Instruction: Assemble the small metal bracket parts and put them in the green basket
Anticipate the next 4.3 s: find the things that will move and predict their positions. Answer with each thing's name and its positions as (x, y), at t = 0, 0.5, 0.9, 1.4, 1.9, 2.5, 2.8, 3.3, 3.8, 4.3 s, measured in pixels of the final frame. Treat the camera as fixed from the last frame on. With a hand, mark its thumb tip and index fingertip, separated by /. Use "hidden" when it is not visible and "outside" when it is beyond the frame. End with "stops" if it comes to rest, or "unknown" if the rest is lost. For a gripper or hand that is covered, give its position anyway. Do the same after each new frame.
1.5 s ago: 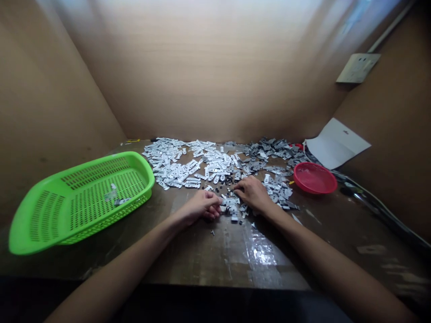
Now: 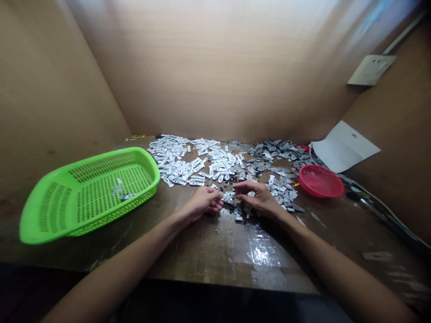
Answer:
right hand: (239, 197)/(234, 188) (251, 181)/(248, 179) (247, 188)/(244, 188) (248, 185)/(246, 184) (240, 193)/(239, 191) (231, 202)/(230, 199) (248, 184)/(245, 183) (255, 180)/(254, 181) (253, 184)/(248, 181) (255, 178)/(254, 174)

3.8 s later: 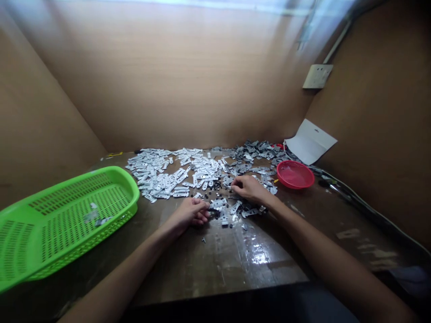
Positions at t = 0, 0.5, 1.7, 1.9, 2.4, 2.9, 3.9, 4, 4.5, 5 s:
small metal bracket: (213, 212) (214, 212) (214, 212) (213, 211) (214, 199) (211, 193) (51, 222) stops
flat metal plate: hidden hidden (215, 202) (214, 202) (213, 198) (209, 192) hidden hidden hidden hidden
left hand: (212, 205)/(209, 211) (211, 205)/(208, 211) (210, 205)/(209, 210) (209, 203)/(207, 209) (208, 199)/(207, 205) (201, 192)/(199, 197) (218, 211)/(220, 211) (213, 204)/(215, 203) (217, 203)/(213, 204) (209, 198)/(207, 203)
right hand: (235, 187)/(230, 185) (235, 181)/(234, 177) (220, 196)/(221, 196) (221, 197)/(223, 197) (221, 194)/(223, 201) (220, 194)/(218, 196) (227, 194)/(227, 196) (226, 191)/(226, 195) (224, 193)/(222, 188) (246, 201)/(247, 200)

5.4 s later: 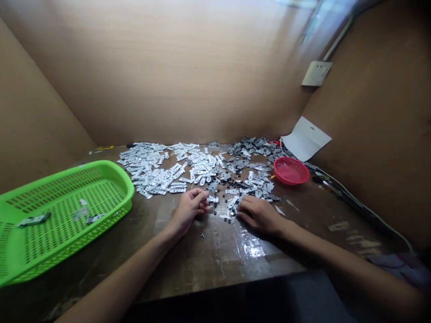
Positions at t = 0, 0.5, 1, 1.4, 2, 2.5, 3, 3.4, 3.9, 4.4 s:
small metal bracket: (212, 199) (210, 206) (214, 205) stops
left hand: (209, 193)/(206, 198) (209, 194)/(206, 200) (214, 202)/(211, 207) (213, 200)/(210, 206) (213, 201)/(209, 207) (215, 202)/(211, 208) stops
right hand: (241, 213)/(240, 213) (234, 172)/(234, 173) (237, 176)/(235, 176) (225, 197)/(223, 195) (229, 189)/(226, 187) (236, 184)/(234, 185) (238, 181)/(237, 181) (224, 194)/(223, 193) (219, 205)/(215, 207) (240, 176)/(236, 176)

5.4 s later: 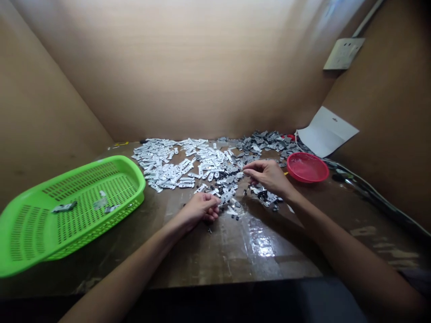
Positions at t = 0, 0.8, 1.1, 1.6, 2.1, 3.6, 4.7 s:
small metal bracket: (222, 204) (223, 206) (223, 206) (222, 202) (224, 196) hidden (96, 204)
left hand: (223, 202)/(220, 206) (223, 202)/(220, 208) (223, 202)/(220, 208) (222, 199)/(218, 206) (221, 198)/(218, 203) (131, 176)/(122, 169) (220, 199)/(220, 199)
right hand: (246, 172)/(243, 171) (233, 187)/(234, 187) (232, 188)/(233, 189) (232, 187)/(231, 186) (232, 186)/(234, 194) (241, 180)/(232, 175) (227, 196)/(221, 194)

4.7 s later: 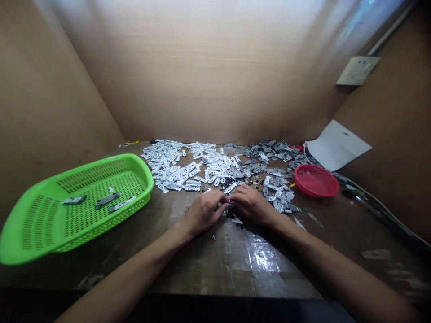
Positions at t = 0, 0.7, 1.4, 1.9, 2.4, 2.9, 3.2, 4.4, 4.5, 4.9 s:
left hand: (228, 206)/(227, 206) (221, 197)/(219, 203) stops
right hand: (234, 203)/(228, 200) (242, 192)/(239, 191) (237, 196)/(235, 196) (241, 191)/(238, 191) (247, 185)/(241, 183) (249, 191)/(246, 191) (249, 188)/(247, 187) (237, 194)/(234, 193) (237, 195)/(236, 195) (245, 189)/(244, 189)

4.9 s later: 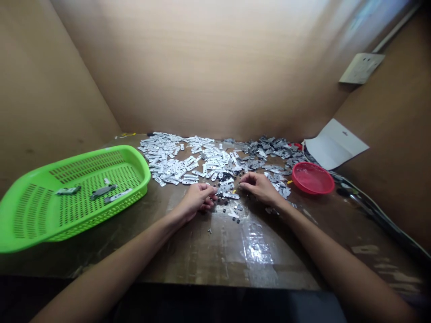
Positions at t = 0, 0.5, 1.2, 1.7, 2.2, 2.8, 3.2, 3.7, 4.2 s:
right hand: (242, 184)/(242, 184) (236, 186)/(230, 186) (243, 185)/(240, 184) (238, 188)/(236, 186) (227, 199)/(224, 198) (229, 198)/(224, 196) (228, 200)/(223, 197) (228, 199)/(224, 199) (239, 186)/(235, 185)

